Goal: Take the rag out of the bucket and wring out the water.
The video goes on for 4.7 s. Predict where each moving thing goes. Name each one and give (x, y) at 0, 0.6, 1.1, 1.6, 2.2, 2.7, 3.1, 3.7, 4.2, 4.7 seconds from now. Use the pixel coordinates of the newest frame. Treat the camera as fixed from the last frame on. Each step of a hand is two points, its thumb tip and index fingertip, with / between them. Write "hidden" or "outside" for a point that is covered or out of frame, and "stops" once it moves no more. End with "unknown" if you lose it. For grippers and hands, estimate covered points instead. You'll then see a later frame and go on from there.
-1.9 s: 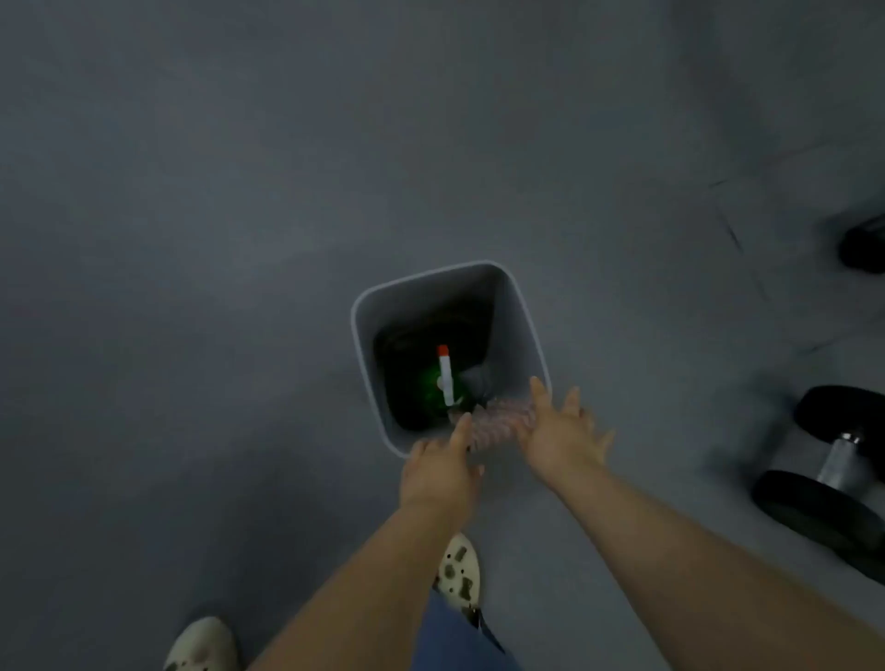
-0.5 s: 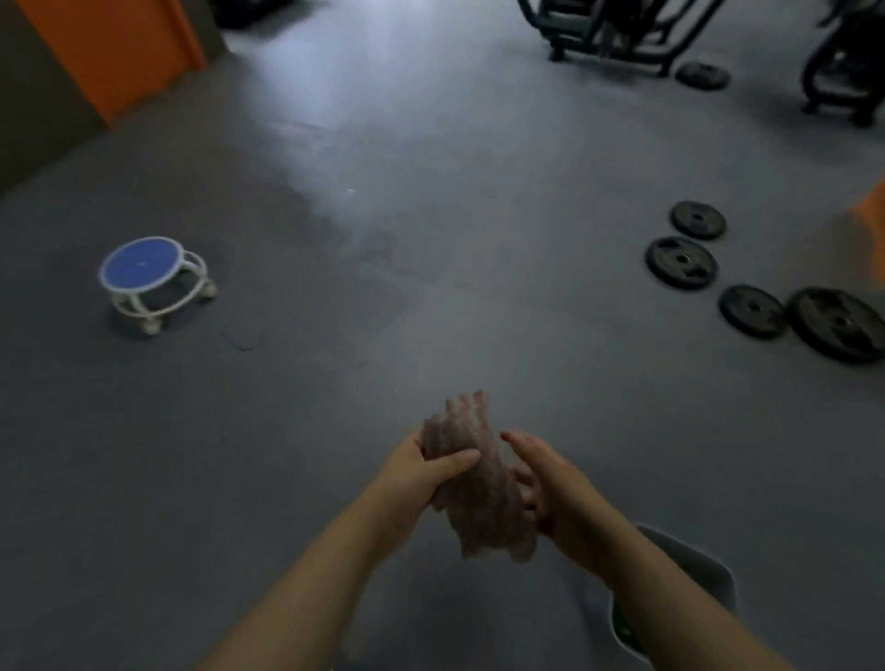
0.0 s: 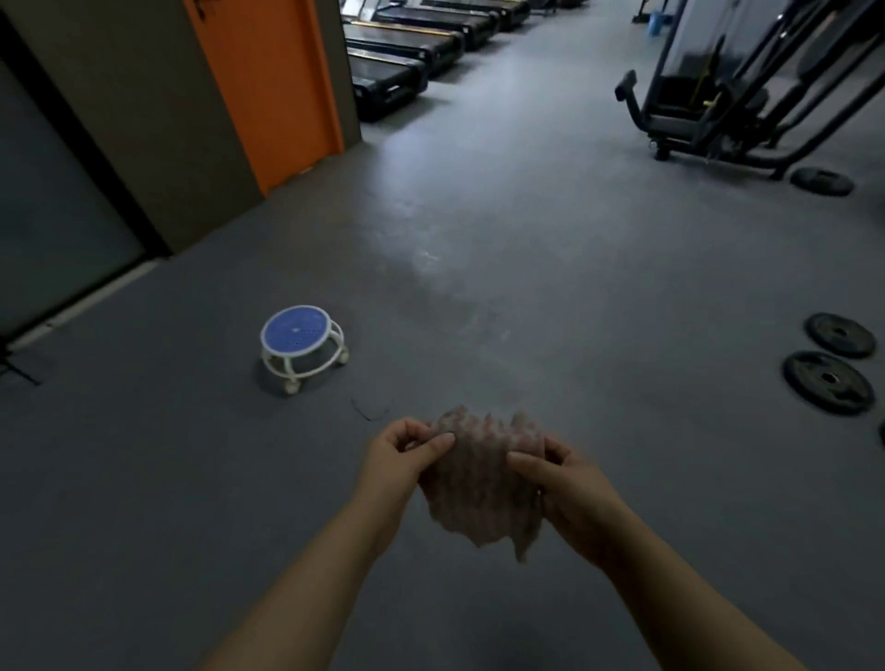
pinkish-brown striped rag: (483, 479) (361, 274) (333, 206) (307, 162) (345, 144) (362, 172) (372, 223) (367, 251) (356, 264) (346, 261)
left hand: (452, 441)/(432, 448) (328, 279)/(322, 254) (312, 199)/(306, 189) (302, 151)/(297, 152) (336, 143)/(334, 135) (353, 165)/(348, 159) (366, 214)/(367, 215) (367, 233)/(373, 241) (355, 255)/(357, 259) (345, 247)/(344, 245)
right hand: (506, 463)/(498, 439) (375, 275)/(368, 259) (332, 195)/(333, 190) (309, 155)/(307, 148) (347, 143)/(348, 139) (366, 172)/(367, 171) (375, 220)/(374, 221) (371, 245)/(368, 242) (366, 256)/(365, 256) (350, 265)/(367, 263)

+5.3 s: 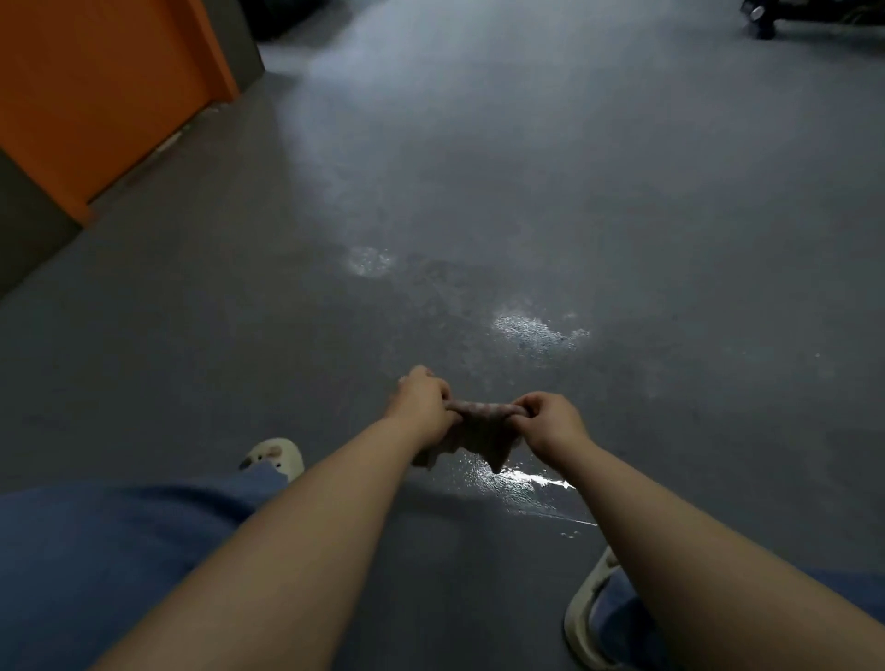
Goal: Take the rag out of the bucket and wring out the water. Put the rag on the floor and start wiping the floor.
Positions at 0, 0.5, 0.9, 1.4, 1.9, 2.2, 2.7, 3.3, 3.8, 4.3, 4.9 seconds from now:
pinkish-brown striped rag: (477, 429) (409, 333) (350, 229) (326, 275) (323, 282) (332, 288) (341, 299) (343, 296) (308, 264) (428, 290) (482, 295)
left hand: (458, 412)/(450, 406) (378, 334)/(388, 330) (319, 244)/(324, 244) (323, 298)/(327, 280) (332, 295)/(324, 285) (355, 305)/(344, 286) (352, 304)/(322, 288) (372, 301)/(351, 285) (330, 260)/(303, 253) (427, 305)/(430, 302) (486, 319)/(495, 293)
right hand: (511, 418)/(505, 418) (434, 327)/(432, 329) (373, 237)/(369, 234) (365, 284)/(364, 282) (373, 287)/(371, 281) (377, 282)/(373, 277) (360, 283)/(366, 286) (374, 273)/(378, 268) (404, 284)/(412, 270) (454, 285)/(466, 285) (480, 283)/(496, 290)

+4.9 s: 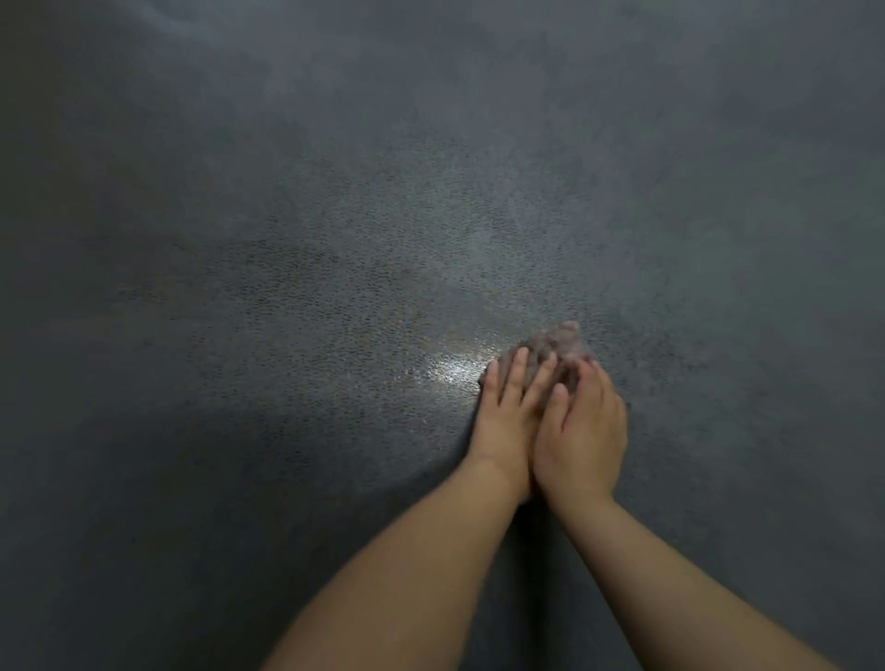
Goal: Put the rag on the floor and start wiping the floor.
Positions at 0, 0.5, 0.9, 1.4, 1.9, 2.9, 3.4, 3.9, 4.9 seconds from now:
pinkish-brown striped rag: (542, 367) (495, 345) (558, 383) (741, 352) (485, 318) (615, 410) (633, 407) outside (749, 370)
left hand: (557, 431)/(571, 368) (530, 391)/(499, 326) (465, 435)/(461, 374) (562, 480)/(539, 366) (544, 456)/(525, 391) (561, 481)/(522, 367) (562, 485)/(540, 380) (799, 648)/(791, 488) (708, 476)/(681, 388)
right hand: (561, 384)/(575, 364) (564, 372)/(570, 352) (493, 383)/(517, 350) (709, 360)/(716, 332) (426, 345)/(412, 309) (608, 455)/(589, 415) (612, 460)/(592, 420) outside/(852, 444) (728, 403)/(708, 352)

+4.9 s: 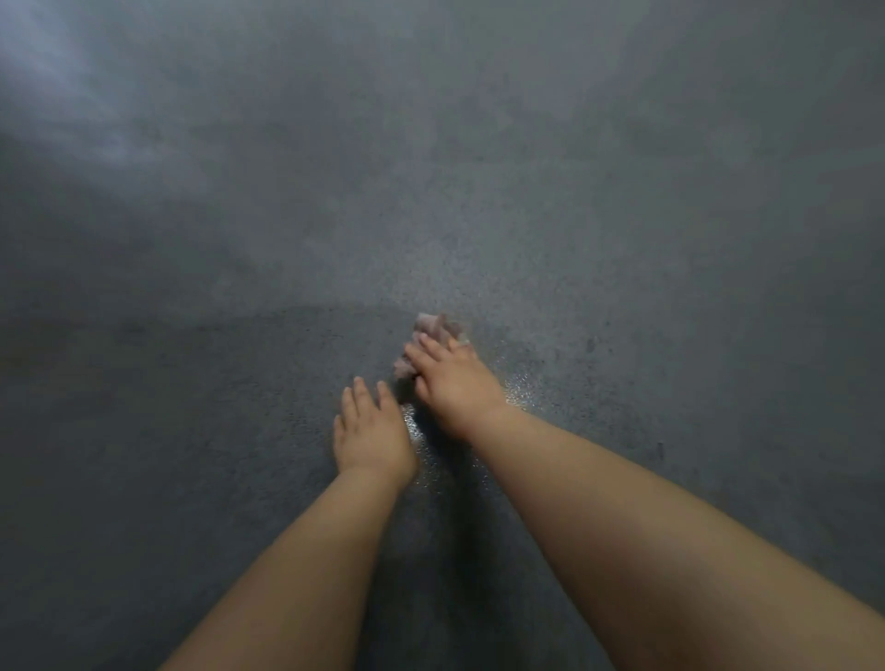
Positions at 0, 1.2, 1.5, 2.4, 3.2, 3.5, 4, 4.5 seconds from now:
pinkish-brown striped rag: (433, 346) (499, 344) (676, 324) (809, 346) (864, 432) (728, 405) (784, 356) outside
left hand: (408, 440)/(376, 371) (482, 469)/(441, 378) (478, 443)/(450, 375) (634, 478)/(605, 381) (650, 514)/(633, 405) (648, 519)/(637, 414) stops
right hand: (413, 375)/(404, 339) (477, 383)/(465, 355) (642, 347)/(646, 316) (768, 349)/(784, 331) (815, 433)/(829, 413) (691, 426)/(683, 395) (751, 370)/(757, 341) (839, 488)/(869, 484)

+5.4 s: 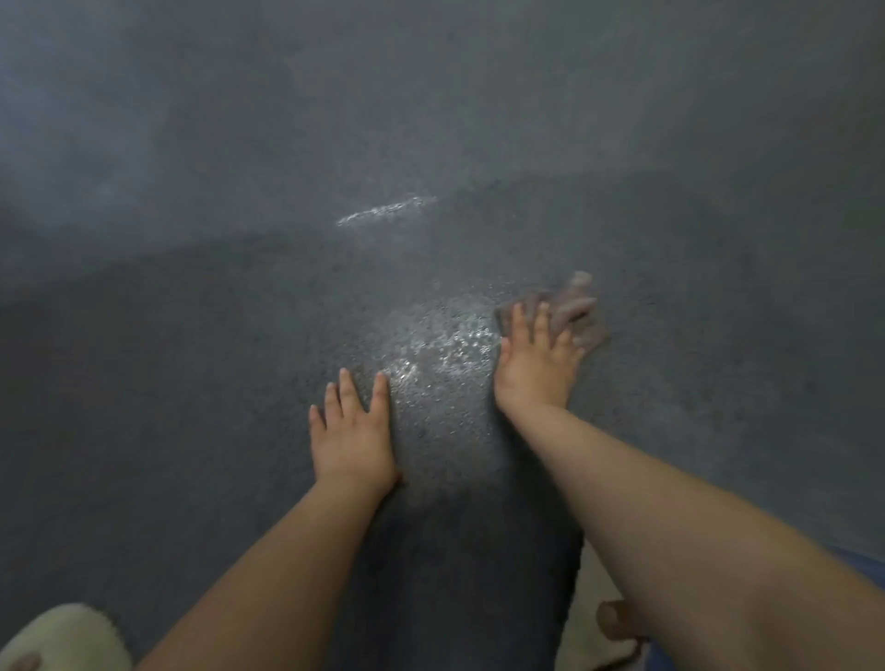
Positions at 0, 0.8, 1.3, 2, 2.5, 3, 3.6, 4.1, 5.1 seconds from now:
pinkish-brown striped rag: (556, 315) (434, 289) (397, 365) (321, 432) (265, 411) (266, 370) (224, 406) (124, 468) outside
left hand: (403, 465)/(375, 362) (335, 490)/(265, 405) (306, 504)/(237, 418) (265, 532)/(187, 449) (198, 561)/(113, 483) (154, 562)/(66, 479) (120, 606)/(48, 500) (109, 612)/(51, 503) outside
right hand: (505, 335)/(520, 298) (393, 325)/(403, 279) (397, 417)/(380, 382) (325, 495)/(315, 466) (249, 469)/(235, 430) (243, 413)/(245, 370) (199, 455)/(208, 420) (103, 542)/(112, 507) outside

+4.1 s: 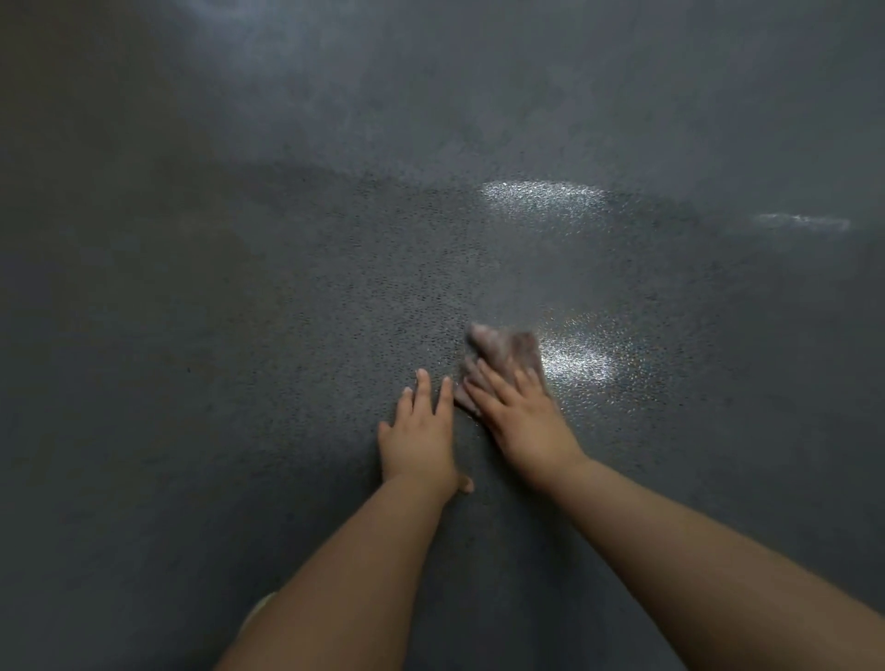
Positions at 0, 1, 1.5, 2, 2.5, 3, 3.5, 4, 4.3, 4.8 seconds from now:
pinkish-brown striped rag: (499, 365) (482, 486) (490, 463) (484, 350) (524, 329) (427, 250) (541, 329) (301, 307) (428, 343) (239, 287)
left hand: (469, 481)/(443, 369) (412, 426)/(444, 435) (487, 431)/(481, 414) (449, 367)/(430, 306) (540, 372)/(547, 329) (441, 264)/(422, 219) (540, 390)/(555, 329) (325, 339)/(306, 298) (424, 418)/(431, 389) (270, 316)/(254, 279)
right hand: (480, 421)/(464, 392) (568, 531)/(585, 453) (518, 447)/(507, 435) (538, 375)/(561, 354) (555, 346)/(566, 335) (532, 356)/(565, 326) (558, 336)/(579, 330) (457, 337)/(484, 312) (435, 322)/(463, 305) (320, 296)/(341, 272)

